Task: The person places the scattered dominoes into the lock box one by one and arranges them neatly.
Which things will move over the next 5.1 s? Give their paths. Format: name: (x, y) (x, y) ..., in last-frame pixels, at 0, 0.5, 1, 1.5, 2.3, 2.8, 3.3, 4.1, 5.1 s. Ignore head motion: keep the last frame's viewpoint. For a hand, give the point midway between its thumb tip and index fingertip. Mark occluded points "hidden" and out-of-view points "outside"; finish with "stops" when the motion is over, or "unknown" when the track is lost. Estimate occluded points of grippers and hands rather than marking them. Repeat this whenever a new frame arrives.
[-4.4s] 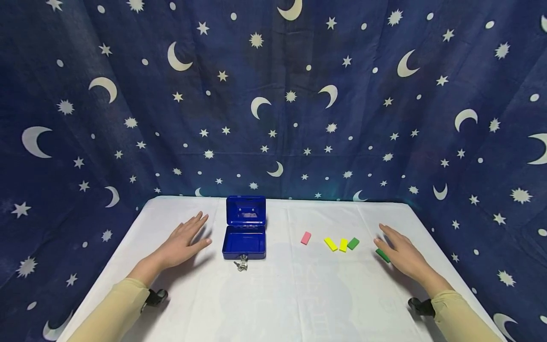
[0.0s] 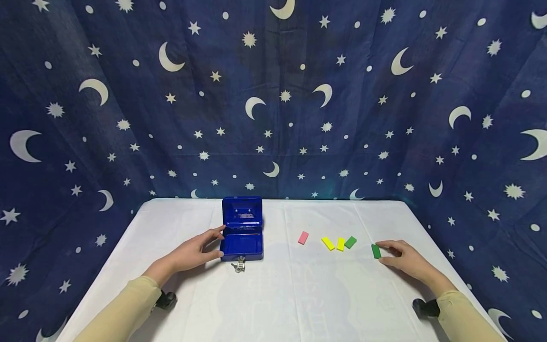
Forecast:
green domino: (376, 251) (376, 251) (376, 251) (376, 251) (376, 251) (369, 241) (342, 233) (307, 230) (271, 229)
right hand: (381, 253) (381, 253) (381, 253) (381, 253) (381, 254) (373, 244) (346, 236) (310, 232) (274, 232)

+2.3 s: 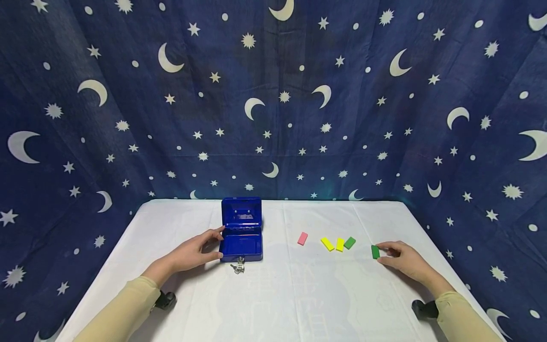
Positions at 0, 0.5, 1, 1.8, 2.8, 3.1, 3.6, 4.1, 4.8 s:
green domino: (375, 252) (368, 241) (341, 233) (306, 230) (271, 230) (260, 231) (245, 232) (237, 237) (231, 240)
right hand: (380, 254) (372, 244) (345, 236) (309, 233) (273, 232) (262, 233) (247, 235) (239, 239) (233, 242)

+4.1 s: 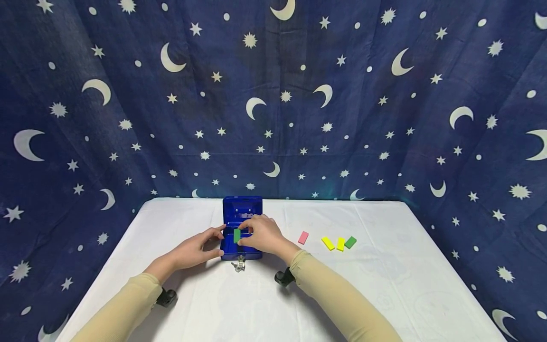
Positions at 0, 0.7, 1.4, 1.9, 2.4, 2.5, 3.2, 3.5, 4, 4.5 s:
green domino: (238, 236) (232, 239) (229, 241) stops
right hand: (239, 238) (234, 241) (231, 244) (229, 245) (228, 244) (228, 244) (241, 237) (257, 233) (299, 228) (342, 227)

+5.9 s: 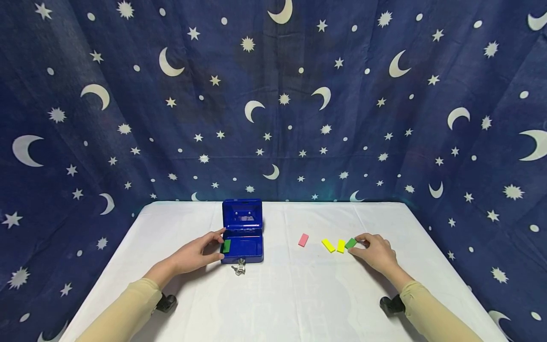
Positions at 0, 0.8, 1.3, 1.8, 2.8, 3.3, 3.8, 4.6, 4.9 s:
green domino: (350, 243) (353, 243) (353, 243) (354, 242) (353, 243) (353, 242) (353, 242) (354, 239) (349, 232)
right hand: (357, 247) (360, 245) (361, 246) (360, 246) (360, 246) (360, 246) (359, 246) (360, 242) (355, 235)

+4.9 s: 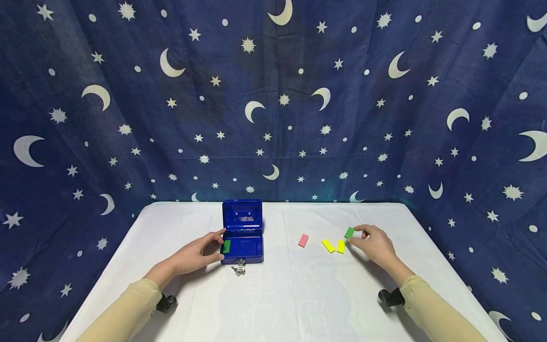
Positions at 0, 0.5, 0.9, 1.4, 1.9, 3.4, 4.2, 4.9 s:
green domino: (349, 233) (330, 228) (312, 228) (294, 230) (279, 230) (246, 233) (238, 236) (234, 241)
right hand: (355, 235) (335, 230) (317, 231) (298, 232) (283, 232) (249, 235) (240, 238) (236, 243)

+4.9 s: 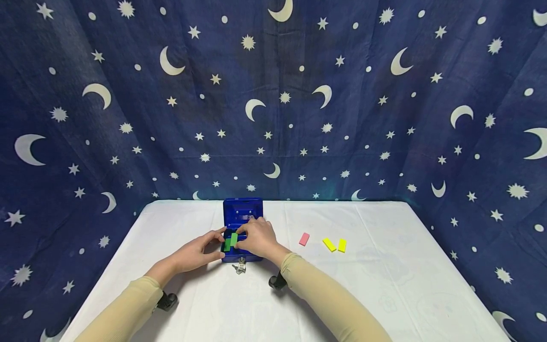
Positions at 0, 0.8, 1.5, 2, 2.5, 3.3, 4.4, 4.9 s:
right hand: (236, 242) (236, 246) (236, 246) (236, 246) (236, 246) (235, 246) (241, 237) (256, 228)

